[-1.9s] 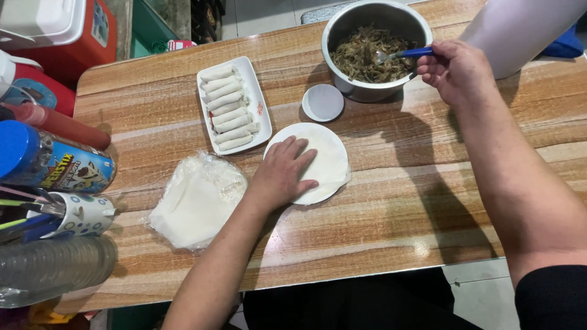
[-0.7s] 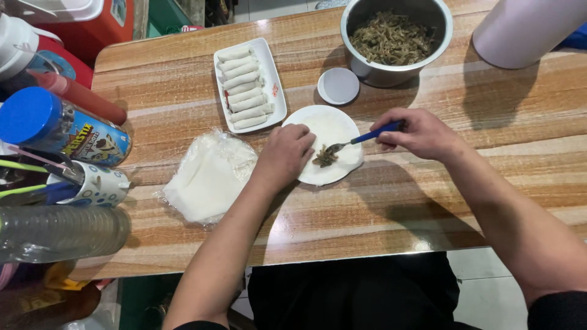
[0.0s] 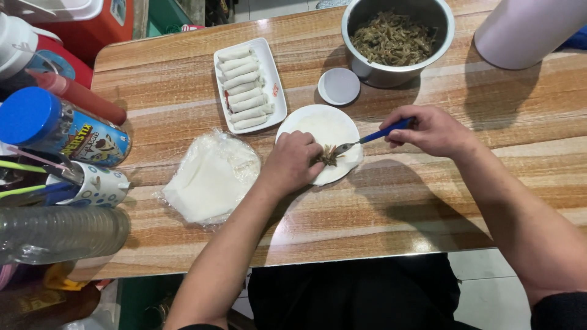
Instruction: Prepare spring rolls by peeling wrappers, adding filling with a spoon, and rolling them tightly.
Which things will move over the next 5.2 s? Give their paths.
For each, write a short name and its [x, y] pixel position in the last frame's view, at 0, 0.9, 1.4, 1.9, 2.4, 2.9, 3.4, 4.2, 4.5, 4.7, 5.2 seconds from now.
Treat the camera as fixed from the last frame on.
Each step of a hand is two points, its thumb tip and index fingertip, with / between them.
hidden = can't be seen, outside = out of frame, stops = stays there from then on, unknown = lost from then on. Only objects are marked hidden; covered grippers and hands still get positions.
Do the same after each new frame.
blue-handled spoon: [371, 137] [371, 132] [372, 125] [393, 89] [430, 44] stops
metal pot of filling: [396, 35] [396, 35] [396, 35] [396, 35] [396, 35] [396, 35] [396, 35] [396, 35] [396, 35] [399, 35] [401, 49]
small white bowl: [338, 86] [338, 86] [338, 86] [338, 86] [338, 86] [338, 86] [338, 88] [320, 78] stops
left hand: [324, 165]/[318, 159] [323, 167]/[319, 153] [330, 169]/[327, 151] [334, 162]/[327, 153] [298, 149]/[297, 137] [297, 146]/[283, 131] [299, 147]/[286, 131] stops
right hand: [390, 133]/[383, 129] [392, 127]/[386, 124] [390, 121]/[385, 117] [419, 81]/[413, 82] [465, 37]/[493, 20] [347, 125]/[354, 118] [353, 94]/[353, 105] [339, 79]/[335, 93] [346, 85]/[348, 99] [376, 77]/[386, 76] [416, 92]/[419, 89]

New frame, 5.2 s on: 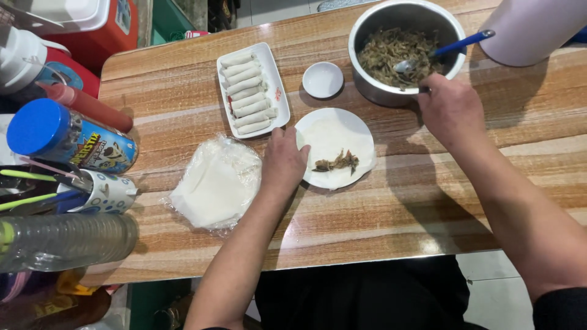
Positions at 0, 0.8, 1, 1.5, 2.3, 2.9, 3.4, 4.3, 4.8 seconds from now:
metal pot of filling: [406, 51] [443, 60] stops
round white plate: [333, 148] [333, 148] [333, 148] [333, 148] [328, 140] stops
thin white spring roll wrapper: [336, 151] [336, 151] [336, 151] [336, 151] [330, 143] [323, 142] [329, 140] stops
left hand: [308, 149]/[293, 132] [313, 148]/[298, 129] [297, 136]/[277, 118] [291, 121]/[241, 81] [304, 124]/[297, 111] [307, 129]/[302, 126] [303, 122]/[301, 120] [330, 155]/[328, 148] [334, 163]/[332, 151]
right hand: [422, 93]/[425, 91] [447, 110]/[454, 96] [383, 127]/[388, 122] [366, 128]/[371, 125] [345, 120]/[346, 107] [330, 144]/[329, 132] [337, 162]/[333, 154] [348, 156]/[344, 146] [346, 160]/[343, 148]

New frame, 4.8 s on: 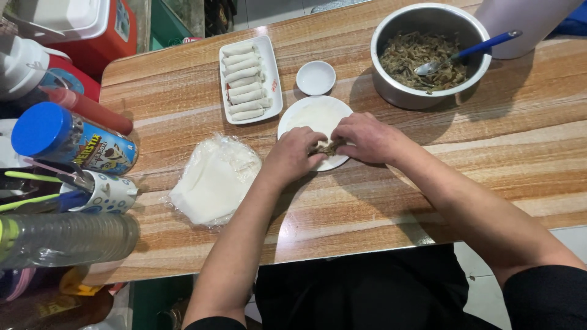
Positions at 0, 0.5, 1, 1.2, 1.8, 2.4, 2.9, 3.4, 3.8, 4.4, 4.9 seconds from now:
round white plate: [317, 134] [317, 134] [317, 134] [317, 134] [317, 134] [317, 134] [317, 134] [318, 133] [322, 136] [330, 143] [329, 146]
thin white spring roll wrapper: [320, 133] [320, 133] [320, 133] [321, 132] [321, 132] [318, 130] [320, 131] [321, 135] [323, 139] [325, 146] [326, 150]
portion of shredded brown filling: [327, 148] [328, 147] [328, 147] [326, 148] [327, 146] [331, 143] [330, 144] [320, 150] [320, 150] [320, 150] [311, 155]
left hand: [326, 157]/[324, 145] [335, 160]/[329, 143] [318, 152]/[317, 138] [307, 150]/[308, 142] [320, 159]/[315, 143] [334, 168]/[327, 164] [333, 166]/[327, 162] [300, 142]/[297, 135] [289, 142]/[285, 136] [297, 122]/[296, 117] [305, 142]/[306, 141]
right hand: [337, 153]/[335, 142] [342, 151]/[340, 141] [352, 134]/[348, 130] [358, 146]/[349, 138] [353, 142]/[349, 139] [351, 151]/[350, 148] [352, 149]/[353, 146] [360, 127]/[353, 125] [364, 122]/[355, 113] [350, 153]/[348, 146] [317, 153]/[322, 149]

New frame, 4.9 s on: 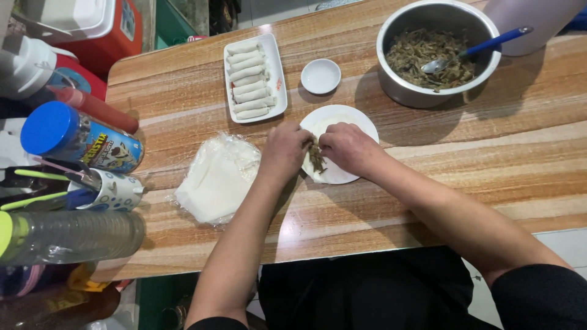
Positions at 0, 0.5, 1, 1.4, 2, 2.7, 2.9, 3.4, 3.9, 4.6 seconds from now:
round white plate: [338, 144] [338, 144] [338, 144] [338, 144] [338, 144] [332, 156] [336, 158] [333, 151] [331, 162] [329, 162]
thin white spring roll wrapper: [330, 149] [329, 151] [329, 154] [327, 158] [328, 159] [336, 162] [344, 160] [342, 149] [334, 144] [334, 145]
portion of shredded brown filling: [316, 155] [313, 157] [313, 157] [313, 157] [317, 164] [324, 177] [326, 172] [336, 146] stops
left hand: [309, 141]/[310, 141] [307, 139]/[306, 134] [305, 133]/[307, 123] [312, 141]/[316, 136] [317, 154]/[316, 150] [320, 161]/[316, 158] [329, 181]/[332, 173] [321, 179]/[333, 163] [334, 175]/[345, 162] [340, 160]/[333, 140]
right hand: [321, 152]/[326, 149] [325, 135]/[324, 131] [325, 132]/[328, 130] [336, 135]/[335, 132] [353, 142]/[342, 140] [330, 119]/[324, 113] [301, 138]/[294, 136] [363, 122]/[366, 123] [334, 99]/[330, 95] [338, 122]/[340, 118]

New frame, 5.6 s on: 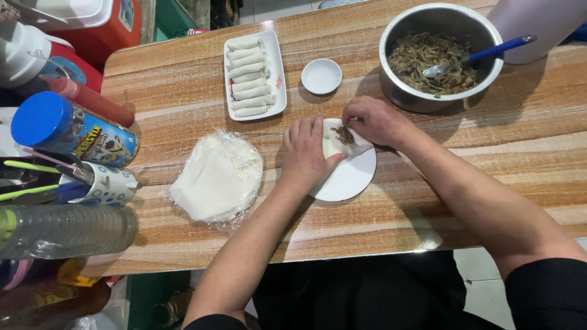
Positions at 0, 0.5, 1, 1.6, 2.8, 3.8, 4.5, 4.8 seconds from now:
round white plate: [334, 159] [334, 159] [334, 159] [334, 159] [334, 159] [334, 159] [334, 157] [347, 163]
thin white spring roll wrapper: [337, 143] [336, 146] [336, 147] [331, 150] [324, 154] [331, 153] [343, 144] [343, 152]
left hand: [344, 158]/[318, 116] [344, 160]/[328, 127] [343, 158]/[326, 142] [330, 160]/[318, 140] [306, 154]/[310, 148] [320, 162]/[321, 157] [325, 153]/[327, 154] [345, 168]/[333, 160]
right hand: [348, 123]/[346, 122] [354, 136]/[346, 132] [348, 132]/[344, 131] [343, 157]/[335, 140] [344, 152]/[324, 139] [344, 153]/[326, 143] [370, 133]/[370, 126] [355, 121]/[354, 121]

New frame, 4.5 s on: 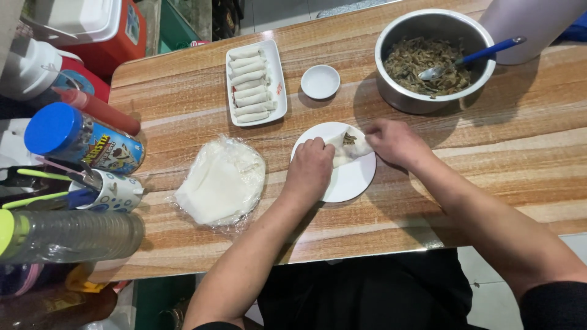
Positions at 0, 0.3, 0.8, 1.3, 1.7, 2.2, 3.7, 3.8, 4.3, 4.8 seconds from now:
round white plate: [334, 162] [346, 168] [352, 175] [341, 142] stops
thin white spring roll wrapper: [342, 149] [342, 158] [344, 167] [345, 142] [345, 142] [347, 143] [347, 138] stops
left hand: [325, 159]/[327, 159] [344, 173]/[333, 166] [348, 174]/[336, 171] [334, 152]/[348, 148] [349, 149]/[340, 145] [342, 152]/[344, 148] [347, 162]/[343, 159] [347, 160]/[342, 159] [344, 150]/[339, 156] [342, 144]/[337, 149]
right hand: [368, 138]/[368, 132] [354, 127]/[352, 127] [355, 134]/[356, 132] [327, 193]/[332, 186] [358, 144]/[357, 141] [357, 153]/[355, 150] [359, 161]/[348, 152] [355, 160]/[349, 150] [356, 177]/[354, 158] [356, 167]/[358, 161]

